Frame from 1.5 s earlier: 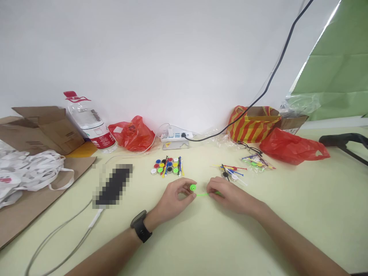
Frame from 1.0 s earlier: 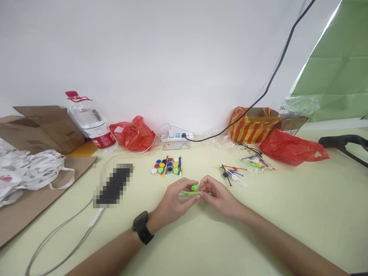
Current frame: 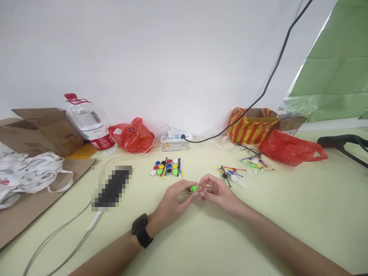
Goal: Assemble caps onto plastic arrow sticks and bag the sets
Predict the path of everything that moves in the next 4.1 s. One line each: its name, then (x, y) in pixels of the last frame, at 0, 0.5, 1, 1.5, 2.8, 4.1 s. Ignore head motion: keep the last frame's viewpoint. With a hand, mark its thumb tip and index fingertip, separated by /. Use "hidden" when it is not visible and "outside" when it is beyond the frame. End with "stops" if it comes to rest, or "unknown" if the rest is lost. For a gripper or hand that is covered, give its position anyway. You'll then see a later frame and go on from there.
green arrow stick: (190, 192) (190, 193) (192, 194) (193, 195) (199, 191) (199, 197)
right hand: (200, 192)/(202, 188) (200, 191)/(203, 188) (200, 192)/(201, 188) (199, 193)/(199, 192) (216, 173)/(222, 198) (201, 192)/(203, 196)

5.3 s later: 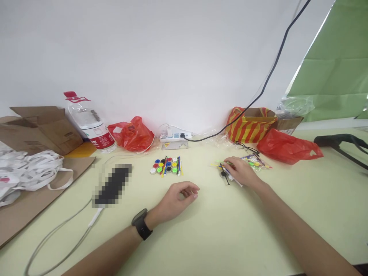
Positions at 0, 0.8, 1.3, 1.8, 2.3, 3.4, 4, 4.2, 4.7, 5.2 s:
green arrow stick: hidden (208, 177) (194, 196) (192, 194) stops
bunch of colorful capped arrows: (228, 172) (216, 179) (204, 206) (206, 208) (208, 208) (205, 206) stops
yellow capped arrow: (219, 166) (205, 175) (206, 188) stops
clear plastic bag: hidden hidden hidden (224, 144) (223, 145) (193, 148) (189, 122) (196, 128) (201, 152) (201, 160)
left hand: (198, 195)/(199, 194) (196, 197)/(200, 193) (204, 222)/(203, 184) (206, 222)/(204, 184) (209, 227)/(212, 199) (188, 145)/(183, 130) (196, 142)/(195, 147) (195, 149)/(193, 151) (187, 151)/(186, 155) (186, 154)/(185, 155)
right hand: (225, 164)/(225, 166) (218, 186)/(208, 178) (215, 172)/(210, 168) (219, 156)/(221, 154) (222, 156)/(217, 154) (208, 153)/(202, 144) (207, 137)/(207, 129) (209, 139)/(207, 127) (215, 146)/(210, 135) (213, 153)/(214, 151)

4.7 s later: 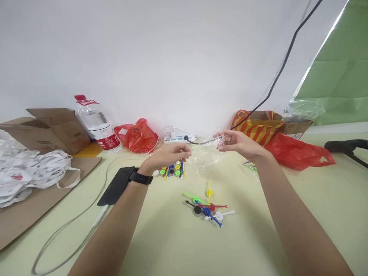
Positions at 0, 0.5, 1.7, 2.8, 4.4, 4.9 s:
clear plastic bag: (205, 156) (205, 164) (212, 173) (210, 175) (203, 146) (203, 146)
left hand: (191, 154)/(190, 158) (190, 158)/(190, 159) (198, 157)/(196, 156) (203, 150)/(201, 151) unknown
right hand: (220, 150)/(214, 138) (217, 157)/(218, 155) (206, 149)/(204, 150) (199, 156)/(203, 161) (222, 141)/(217, 132) (222, 140)/(217, 131)

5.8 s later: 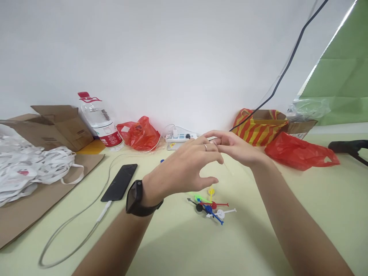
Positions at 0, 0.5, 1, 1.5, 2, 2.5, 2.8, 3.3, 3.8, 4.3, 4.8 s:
yellow capped arrow: (212, 191) (212, 191) (212, 191) (212, 191) (212, 191) (212, 191) (212, 191) (224, 144) (213, 135) (212, 150) (213, 146)
clear plastic bag: (216, 157) (207, 149) (202, 170) (204, 168) (196, 138) (191, 136) (205, 141) (208, 146) (204, 149) (204, 158) (203, 159)
left hand: (215, 176)/(225, 168) (207, 146)/(204, 151) (210, 168)/(214, 161) (208, 197)/(217, 182) (198, 140)/(196, 144) (190, 142)/(194, 144) (198, 148)/(202, 151) (201, 153)/(200, 155) (202, 156)/(202, 159) stops
right hand: (210, 152)/(201, 143) (226, 156)/(193, 142) (221, 175)/(192, 151) (211, 186)/(188, 148) (201, 158)/(205, 128) (214, 192)/(206, 189) (217, 195)/(214, 192) (224, 145)/(227, 146) (216, 135)/(220, 137) (214, 145)/(218, 151) (216, 143)/(215, 148)

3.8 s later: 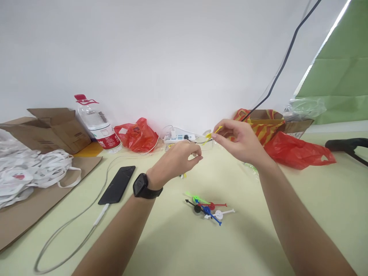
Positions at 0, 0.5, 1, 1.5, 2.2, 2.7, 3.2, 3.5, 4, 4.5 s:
yellow capped arrow: (209, 136) (209, 151) (209, 148) (211, 150) (193, 178) (215, 168) (209, 172) (201, 169) (205, 160) (193, 172)
clear plastic bag: (202, 150) (202, 159) (201, 160) (202, 162) (199, 166) (211, 156) (212, 158) (212, 159) (210, 151) (197, 161)
left hand: (200, 157)/(200, 160) (201, 157)/(201, 160) (201, 158)/(201, 160) (203, 159)/(204, 161) (204, 158)/(205, 158) (204, 160)/(202, 143) (205, 161)/(206, 154) (205, 162)/(206, 155) (198, 150)/(197, 154) (203, 170)/(212, 155)
right hand: (213, 136)/(217, 138) (212, 146)/(216, 152) (214, 144)/(213, 149) (220, 149)/(216, 151) (211, 153)/(212, 158) (216, 143)/(217, 145) (221, 137)/(221, 139) (220, 144)/(221, 153) (227, 133)/(222, 142) (207, 155)/(203, 159)

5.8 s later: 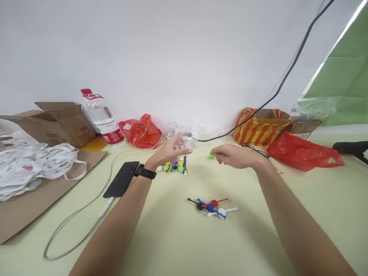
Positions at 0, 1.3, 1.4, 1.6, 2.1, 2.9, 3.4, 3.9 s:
green round cap: (211, 157) (203, 158) (205, 159) (213, 160) (196, 156) (217, 160) stops
green arrow stick: (213, 156) hidden hidden (213, 161) (196, 156) (217, 159) stops
yellow capped arrow: hidden (204, 168) (206, 166) (212, 167) (202, 154) (214, 165) (217, 164) (217, 162)
clear plastic bag: hidden (207, 155) (209, 156) (213, 151) (201, 149) (214, 154) (214, 150) (215, 149)
right hand: (219, 160)/(213, 162) (215, 146)/(215, 147) (217, 144)/(215, 146) (222, 137)/(219, 139) (220, 154)/(215, 156) (216, 150)/(219, 158) (224, 140)/(221, 142) (224, 142)/(223, 144)

